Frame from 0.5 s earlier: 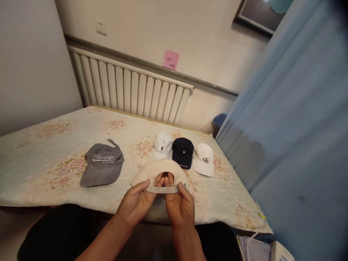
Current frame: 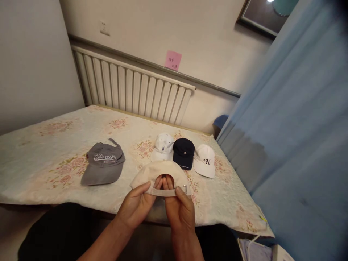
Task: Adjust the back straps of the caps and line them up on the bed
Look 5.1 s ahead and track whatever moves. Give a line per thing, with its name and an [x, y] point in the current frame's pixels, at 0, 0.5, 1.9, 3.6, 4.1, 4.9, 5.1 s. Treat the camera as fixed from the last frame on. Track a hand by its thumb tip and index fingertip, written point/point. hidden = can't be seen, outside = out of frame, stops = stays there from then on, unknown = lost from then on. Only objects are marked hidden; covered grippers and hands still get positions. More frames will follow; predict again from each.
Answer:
beige baseball cap: [160, 174] [161, 175] [179, 182] [172, 202] [174, 203] [175, 207] [175, 208]
left hand: [152, 183]/[152, 169] [152, 185]/[151, 170] [165, 197]/[158, 178] [150, 191]/[154, 187] [153, 186]/[155, 187] [146, 185]/[147, 193] [143, 187]/[140, 185]
right hand: [176, 186]/[178, 174] [180, 184]/[179, 176] [178, 181]/[176, 174] [184, 193]/[180, 191] [197, 222]/[203, 213] [204, 215]/[199, 208] [206, 213]/[201, 207]

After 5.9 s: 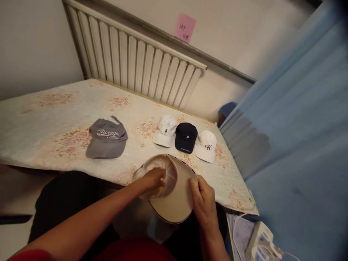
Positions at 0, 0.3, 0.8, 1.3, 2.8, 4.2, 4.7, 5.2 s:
beige baseball cap: [169, 186] [169, 186] [169, 185] [169, 183] [170, 182] [173, 180] [171, 181] [170, 180]
left hand: [166, 182]/[164, 178] [162, 182]/[162, 176] [165, 181]/[167, 173] [165, 185]/[168, 170] [166, 181]/[169, 165] [169, 195]/[173, 188] unknown
right hand: [192, 179]/[188, 185] [190, 177]/[186, 183] [190, 176]/[187, 181] [190, 174]/[188, 179] [188, 170]/[188, 178] [188, 164]/[190, 172] [192, 163]/[194, 172] [191, 163]/[193, 171]

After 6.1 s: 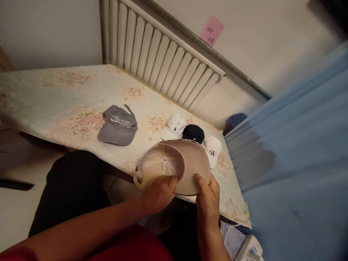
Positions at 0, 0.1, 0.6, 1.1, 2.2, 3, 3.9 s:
beige baseball cap: [174, 167] [174, 167] [175, 170] [175, 172] [173, 174] [172, 173] [170, 162]
left hand: [172, 192]/[178, 183] [171, 192]/[179, 182] [172, 205]/[177, 181] [166, 183]/[169, 173] [165, 173]/[164, 165] [163, 161]/[164, 158] [159, 162]/[164, 157]
right hand: [198, 174]/[195, 169] [200, 173]/[197, 168] [200, 175]/[197, 168] [199, 175]/[196, 169] [197, 178]/[194, 169] [196, 178]/[192, 169] [181, 188]/[183, 172]

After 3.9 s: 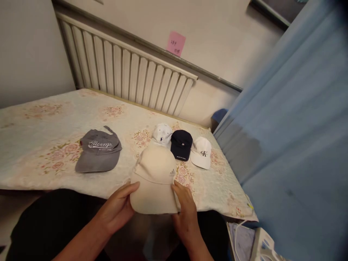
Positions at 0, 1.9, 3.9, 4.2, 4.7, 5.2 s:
beige baseball cap: [156, 178] [199, 168] [196, 168] stops
left hand: [142, 183]/[149, 175] [190, 172]/[188, 163] [184, 178]/[183, 164] [184, 178]/[183, 165] [182, 178]/[182, 166] [167, 179]/[169, 172]
right hand: [174, 204]/[172, 186] [209, 177]/[208, 174] [209, 177]/[207, 173] [209, 177]/[207, 173] [210, 179]/[208, 175] [214, 195]/[214, 191]

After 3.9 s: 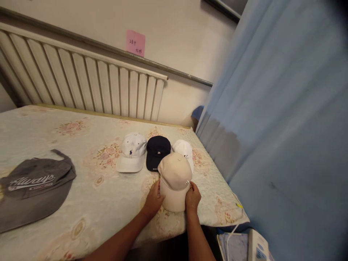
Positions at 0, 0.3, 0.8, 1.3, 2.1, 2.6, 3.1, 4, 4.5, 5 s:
gray cap with white lettering: [35, 191] [35, 191] [35, 191] [35, 191] [35, 191] [35, 191] [34, 192] [37, 207] [39, 221] [43, 213]
left hand: [162, 196]/[161, 179] [162, 197]/[161, 180] [159, 198]/[158, 182] [138, 205]/[141, 195] [56, 233]/[55, 230] [24, 227]/[20, 227] [24, 216]/[26, 206] unknown
right hand: [192, 187]/[189, 182] [192, 187]/[189, 182] [193, 189]/[192, 184] [199, 209]/[198, 203] [151, 226]/[147, 224] [147, 224]/[142, 223] [146, 223]/[142, 221] [147, 224]/[142, 223] [146, 227]/[141, 225] [99, 237]/[107, 217]

